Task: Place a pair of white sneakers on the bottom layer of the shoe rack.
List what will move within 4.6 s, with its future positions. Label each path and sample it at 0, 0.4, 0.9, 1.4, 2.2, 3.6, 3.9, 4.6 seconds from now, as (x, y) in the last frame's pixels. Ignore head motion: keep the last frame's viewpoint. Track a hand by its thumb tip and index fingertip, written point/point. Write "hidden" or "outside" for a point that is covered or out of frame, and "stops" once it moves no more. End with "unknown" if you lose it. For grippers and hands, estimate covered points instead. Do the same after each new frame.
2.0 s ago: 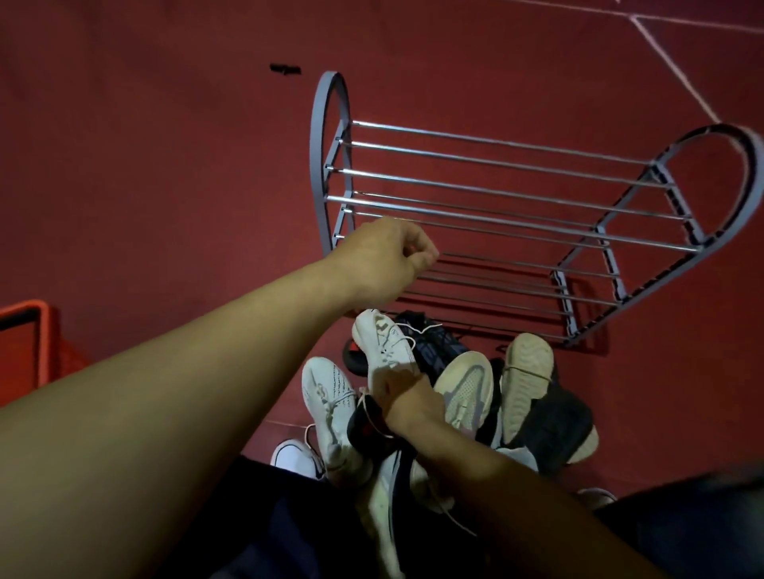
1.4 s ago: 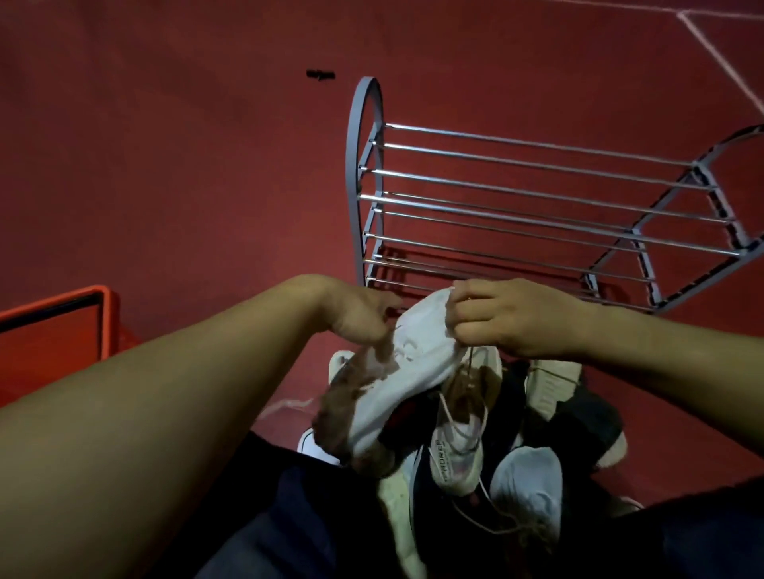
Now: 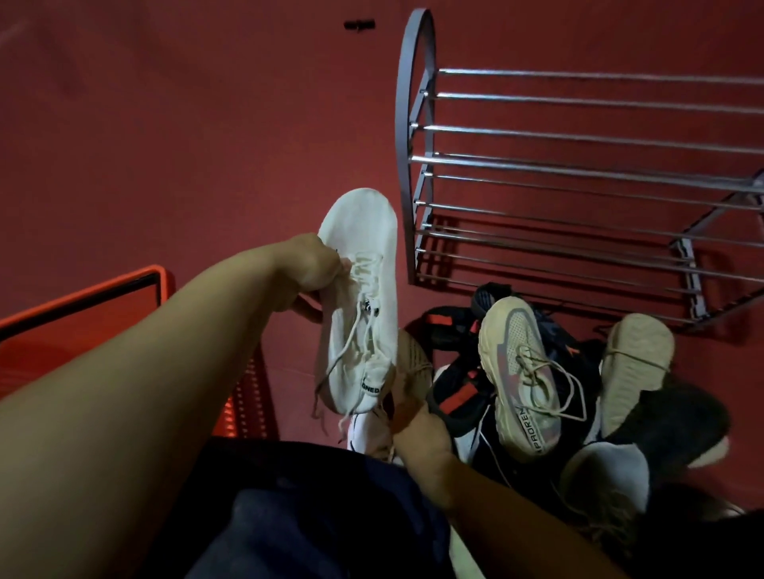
white sneaker with black label: (358, 301) (369, 270) (465, 301) (494, 352) (474, 306) (469, 337) (487, 336) (493, 325)
white sneaker with green tab: (408, 382) (409, 383) (574, 358) (563, 364) (543, 301) (562, 374) stops
white sneaker with green tab: (604, 495) (604, 495) (604, 495) (604, 495) (604, 495) (604, 495) (613, 539) (673, 387)
left hand: (349, 262)/(350, 280) (350, 227)/(355, 231) (453, 244)/(449, 255) (483, 297)/(478, 307) (468, 308)/(477, 297) (467, 317)/(479, 331) (485, 316)/(495, 328) (490, 321)/(500, 322)
right hand: (404, 416)/(403, 402) (409, 370)/(417, 352) (564, 412)/(550, 368) (569, 386)/(592, 386) (551, 329)/(543, 327) (593, 406)/(586, 394) (619, 478)/(597, 452) (675, 223)/(632, 268)

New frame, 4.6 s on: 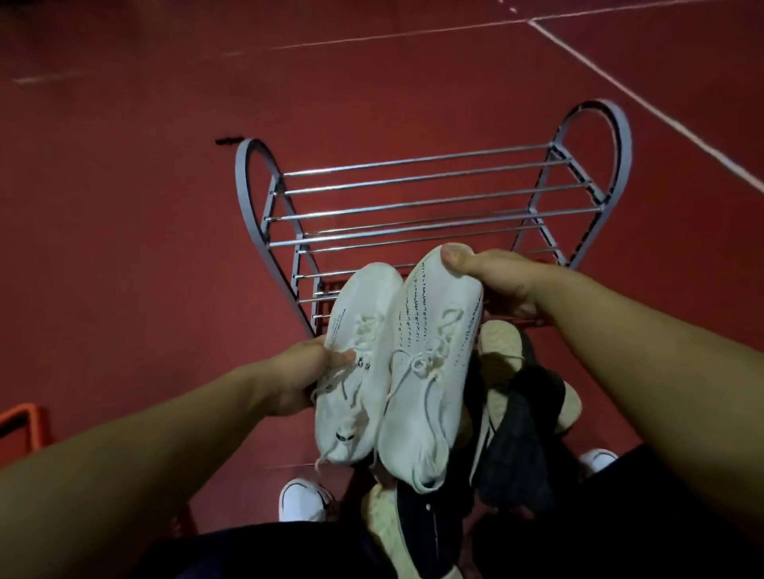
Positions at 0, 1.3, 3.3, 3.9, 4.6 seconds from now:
white sneaker with black label: (357, 362) (350, 308) (373, 427) stops
white sneaker with green tab: (427, 386) (427, 386) (427, 386) (409, 371) (377, 284)
white sneaker with green tab: (430, 364) (469, 262) (371, 325) (314, 378) (339, 298)
left hand: (356, 360)/(367, 358) (347, 288)/(360, 300) (401, 345)/(398, 363) (302, 367)/(307, 383) (330, 310)/(330, 300)
right hand: (431, 257)/(439, 291) (471, 312)/(461, 282) (391, 335)/(383, 346) (428, 380)/(441, 393) (395, 291)/(400, 299)

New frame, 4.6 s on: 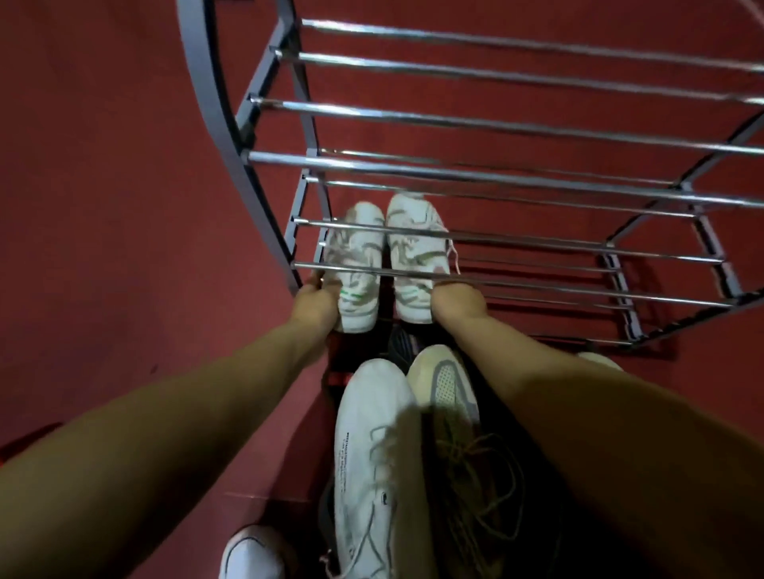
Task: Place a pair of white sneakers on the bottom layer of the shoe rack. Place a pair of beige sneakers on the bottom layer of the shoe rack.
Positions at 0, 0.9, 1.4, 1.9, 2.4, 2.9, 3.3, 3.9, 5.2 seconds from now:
white sneaker with green tab: (418, 257) (406, 270) (401, 273) (410, 271) stops
white sneaker with green tab: (356, 266) (348, 272) (348, 272) (340, 268) stops
beige sneaker with gray-pink trim: (454, 454) (454, 454) (454, 454) (454, 454) (453, 464) (465, 440) (507, 402) (448, 423) (453, 412)
light yellow sneaker: (600, 364) (600, 364) (600, 364) (600, 364) (600, 364) (600, 364) (600, 364) (586, 460) (664, 568)
left hand: (339, 284)/(340, 267) (343, 307)/(333, 323) (330, 307)/(329, 325) (357, 344)/(355, 340) (491, 469)/(476, 459) (528, 483)/(500, 469) (594, 481)/(493, 387) (474, 487)/(484, 490) (476, 464)/(493, 484)
right hand: (444, 272)/(445, 284) (412, 293)/(427, 298) (402, 307)/(426, 300) (445, 329)/(458, 348) (622, 469)/(629, 445) (592, 428)/(584, 421) (574, 414)/(563, 384) (572, 438)/(629, 424) (650, 488)/(686, 504)

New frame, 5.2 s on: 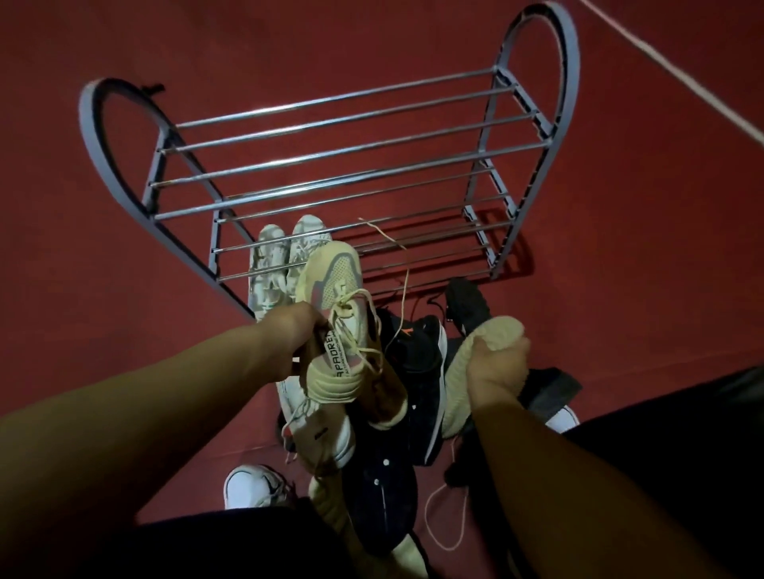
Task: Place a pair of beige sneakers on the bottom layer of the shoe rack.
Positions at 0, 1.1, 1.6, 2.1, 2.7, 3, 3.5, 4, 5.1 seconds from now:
beige sneaker with gray-pink trim: (334, 322) (323, 348) (319, 354) (315, 359) (295, 319) (317, 335) (356, 398) (376, 379) (368, 375)
beige sneaker with gray-pink trim: (346, 531) (346, 531) (346, 531) outside (421, 387) (350, 305) (379, 333) (469, 282) (465, 284)
light yellow sneaker: (475, 372) (434, 375) (445, 393) stops
left hand: (325, 329)/(328, 332) (304, 366)/(313, 373) unknown
right hand: (478, 338)/(509, 344) (399, 416)/(399, 407) (416, 550)/(419, 527) outside (426, 327)/(414, 349) (381, 221)/(378, 275) (364, 306)/(384, 325) (474, 258)/(493, 289) (499, 266)/(489, 279)

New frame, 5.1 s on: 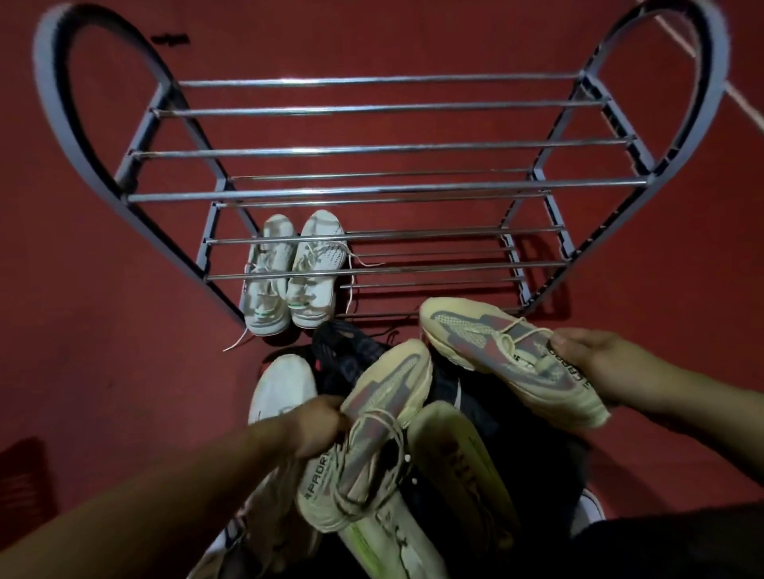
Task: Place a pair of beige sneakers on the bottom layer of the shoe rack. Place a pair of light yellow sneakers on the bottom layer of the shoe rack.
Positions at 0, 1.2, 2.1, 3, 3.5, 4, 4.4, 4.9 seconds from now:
beige sneaker with gray-pink trim: (365, 435) (370, 266) stops
beige sneaker with gray-pink trim: (513, 361) (422, 271) (417, 261) stops
light yellow sneaker: (463, 478) (463, 478) (463, 478) (421, 380) (330, 387) (293, 328) (312, 318) (382, 281)
light yellow sneaker: (392, 537) (392, 537) (392, 537) (392, 537) (394, 509) (396, 522) (454, 418) (392, 326)
left hand: (351, 432)/(350, 427) (383, 322)/(376, 287) (364, 329)/(375, 302) (430, 438)/(428, 433) (336, 426)/(333, 427) (293, 352)/(306, 351) (298, 306)/(342, 336) (387, 281)/(408, 303)
right hand: (556, 338)/(538, 350) (439, 286)/(441, 283) (434, 341)/(425, 340) (451, 283)/(442, 304) (431, 573)/(438, 550) (412, 574)/(418, 554) (465, 416)/(478, 451) (454, 338)/(412, 358)

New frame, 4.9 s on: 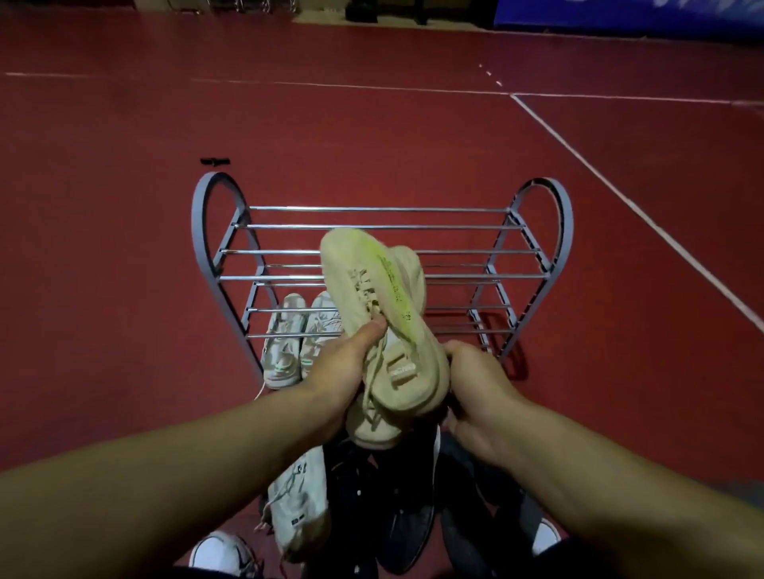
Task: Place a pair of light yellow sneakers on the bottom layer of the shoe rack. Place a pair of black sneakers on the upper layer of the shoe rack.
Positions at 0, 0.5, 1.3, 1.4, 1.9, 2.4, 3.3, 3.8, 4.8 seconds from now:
light yellow sneaker: (384, 322) (439, 320) (494, 376) (481, 354) (474, 333) (465, 323) stops
light yellow sneaker: (388, 358) (378, 382) (444, 389) (438, 365) (442, 333) stops
black sneaker: (492, 478) (492, 478) (492, 478) (492, 478) (492, 478) (492, 478) (492, 478) (477, 434) (482, 435)
left hand: (388, 320)/(398, 335) (367, 357)/(334, 334) (439, 377)/(437, 380) (436, 356)/(428, 357) (448, 341)/(436, 345) (460, 369)/(450, 353) (433, 376)/(431, 354) (427, 419)/(431, 417) (427, 433)/(432, 433)
right hand: (421, 348)/(400, 356) (477, 318)/(481, 333) (514, 392)/(504, 399) (501, 372)/(493, 376) (478, 356)/(478, 371) (474, 355)/(476, 357) (479, 376)/(481, 375) (482, 438)/(495, 433) (488, 453)/(503, 443)

